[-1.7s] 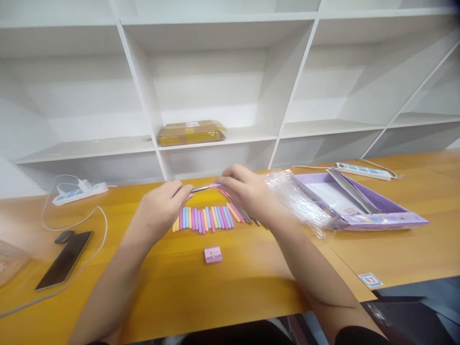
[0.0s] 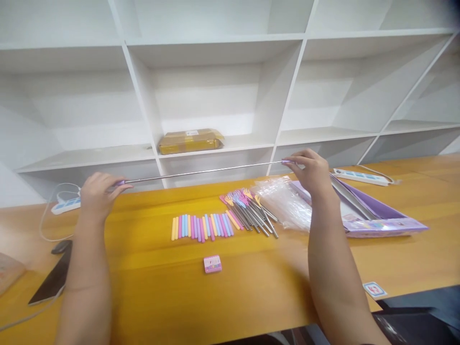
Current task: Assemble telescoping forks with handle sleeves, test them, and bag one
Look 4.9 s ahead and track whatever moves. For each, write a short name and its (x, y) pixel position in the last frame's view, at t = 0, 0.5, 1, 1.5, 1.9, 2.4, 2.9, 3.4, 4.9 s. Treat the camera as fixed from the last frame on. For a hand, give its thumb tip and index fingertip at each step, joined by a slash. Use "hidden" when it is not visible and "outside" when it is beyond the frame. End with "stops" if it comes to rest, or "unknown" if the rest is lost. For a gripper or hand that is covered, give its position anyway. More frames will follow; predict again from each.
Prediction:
purple telescoping fork: (198, 172) (200, 172) (197, 171) (183, 175) (198, 187) (192, 190) (191, 193) (191, 192) (192, 179)
left hand: (131, 183)/(125, 183) (126, 180)/(124, 181) (123, 179)/(120, 180) (108, 180)/(105, 183) (166, 192)/(167, 192) (185, 190)/(185, 193) (185, 195)/(184, 196) (184, 196)/(184, 194) (163, 185)/(163, 185)
right hand: (284, 161)/(281, 160) (286, 159)/(285, 161) (283, 158)/(282, 161) (272, 161)/(273, 163) (242, 177)/(243, 181) (213, 185)/(215, 192) (213, 188)/(216, 192) (218, 186)/(214, 190) (236, 170)/(239, 175)

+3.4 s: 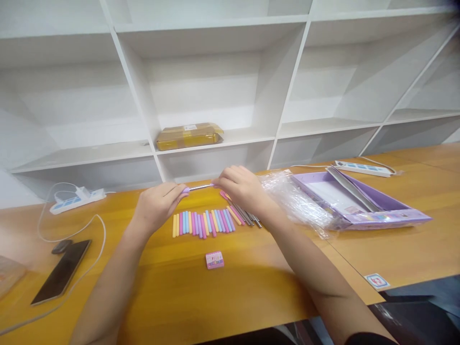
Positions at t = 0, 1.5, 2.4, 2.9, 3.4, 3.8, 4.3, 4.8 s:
purple telescoping fork: (191, 189) (192, 175) (199, 161) (199, 161) (202, 164) (201, 187) (195, 191) (194, 193)
left hand: (184, 193)/(184, 191) (161, 182)/(162, 182) (113, 176)/(114, 174) (118, 177)/(119, 175) (118, 178)/(118, 177) (193, 191)/(195, 188) (188, 195)/(189, 194) (187, 197)/(187, 195)
right hand: (219, 182)/(215, 186) (238, 164)/(240, 170) (300, 146)/(299, 145) (295, 150)/(289, 150) (301, 151)/(290, 153) (226, 182)/(215, 181) (223, 188)/(214, 189) (221, 191)/(215, 191)

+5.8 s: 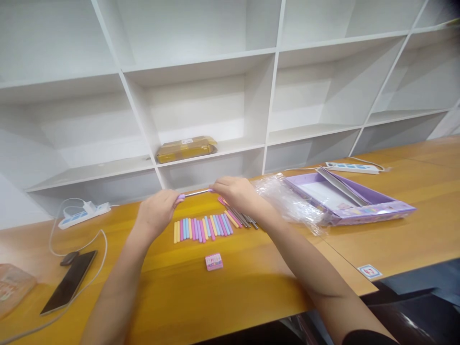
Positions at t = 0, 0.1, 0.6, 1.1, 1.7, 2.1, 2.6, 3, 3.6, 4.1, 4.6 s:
purple telescoping fork: (188, 195) (188, 185) (201, 173) (201, 175) (191, 178) (194, 176) (197, 178) (197, 184) (195, 202) (198, 203) (198, 205)
left hand: (178, 196)/(175, 200) (160, 191)/(157, 196) (129, 188)/(121, 199) (118, 192)/(117, 201) (109, 197)/(102, 204) (114, 196)/(108, 203) (123, 194)/(121, 201) (152, 203)/(155, 206) (179, 208)/(182, 213) stops
right hand: (216, 188)/(212, 190) (232, 174)/(226, 176) (285, 156)/(280, 158) (285, 156)/(280, 158) (275, 160)/(271, 163) (281, 156)/(275, 158) (281, 162)/(273, 163) (248, 175)/(239, 176) (210, 198)/(213, 200) (215, 199)/(213, 200) (212, 201)/(216, 203)

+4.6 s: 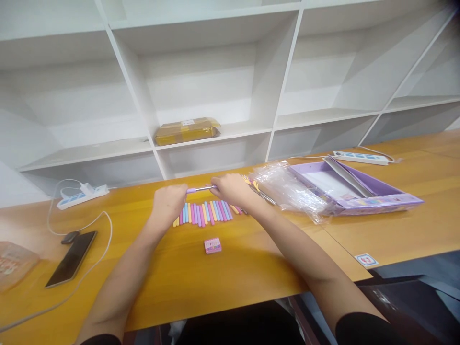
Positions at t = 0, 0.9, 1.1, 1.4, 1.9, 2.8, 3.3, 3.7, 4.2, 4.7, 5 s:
purple telescoping fork: (197, 190) (192, 178) (190, 167) (196, 165) (202, 163) (199, 164) (191, 165) (192, 164) (193, 165) (194, 166) (198, 165)
left hand: (180, 193)/(180, 199) (163, 184)/(166, 190) (133, 176)/(134, 182) (87, 179)/(82, 187) (105, 179)/(103, 185) (106, 182)/(100, 185) (95, 183)/(89, 188) (94, 184)/(91, 184) (90, 187)/(86, 189) (94, 187)/(88, 190) (103, 183)/(93, 191)
right hand: (213, 186)/(216, 189) (226, 173)/(226, 175) (248, 156)/(249, 163) (301, 135)/(303, 150) (303, 138)/(314, 149) (298, 140)/(309, 150) (295, 138)/(308, 148) (300, 136)/(315, 148) (301, 137)/(316, 148) (302, 138)/(316, 148) (299, 140)/(312, 150)

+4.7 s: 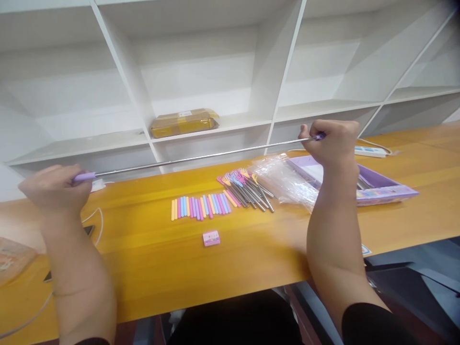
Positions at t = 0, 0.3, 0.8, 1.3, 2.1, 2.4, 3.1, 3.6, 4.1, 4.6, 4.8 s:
purple telescoping fork: (191, 158) (195, 158) (197, 181) (195, 183) (159, 160) (161, 160) (202, 170) (208, 173) (209, 175) (203, 191) (201, 191)
clear plastic sleeve bag: hidden hidden hidden hidden hidden (296, 162) (210, 142) (218, 162) (152, 137) (127, 152) (136, 154)
left hand: (86, 182)/(79, 184) (96, 176)/(85, 185) (176, 186)/(173, 195) (180, 185)/(175, 195) (158, 169)/(151, 181) (155, 169)/(156, 178) (203, 191)/(208, 191) (213, 199)/(212, 205) (178, 169)/(180, 177) (152, 160)/(154, 171) (159, 161)/(157, 172)
right hand: (303, 129)/(317, 140) (299, 131)/(313, 141) (225, 171)/(221, 175) (215, 179)/(211, 181) (286, 172)/(297, 174) (304, 151)/(307, 154) (212, 161)/(217, 164) (206, 168)/(204, 177) (206, 174)/(209, 187) (199, 191)/(203, 206) (198, 190)/(204, 204)

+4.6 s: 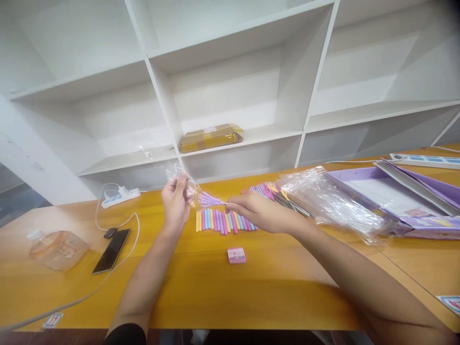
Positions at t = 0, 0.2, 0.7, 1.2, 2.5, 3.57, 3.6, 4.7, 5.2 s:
purple telescoping fork: (230, 204) (228, 203) (233, 196) (232, 195) (188, 188) (190, 183) (192, 183) (202, 184) (201, 188)
clear plastic sleeve bag: (165, 167) (172, 168) (171, 170) (164, 174) (173, 188) (185, 180) (186, 180) (196, 176) (191, 180)
left hand: (185, 173)/(185, 182) (191, 175)/(188, 184) (207, 181)/(206, 187) (219, 189)/(219, 191) (211, 184)/(216, 185) (219, 189)/(220, 193) (222, 191)/(221, 193) (236, 216)/(233, 210) (233, 217)/(232, 211)
right hand: (226, 204)/(230, 218) (226, 202)/(231, 217) (228, 196)/(222, 187) (228, 197)/(226, 177) (231, 192)/(232, 192) (233, 208)/(233, 210) (233, 207)/(233, 210) (230, 208)/(235, 210) (226, 211)/(245, 210)

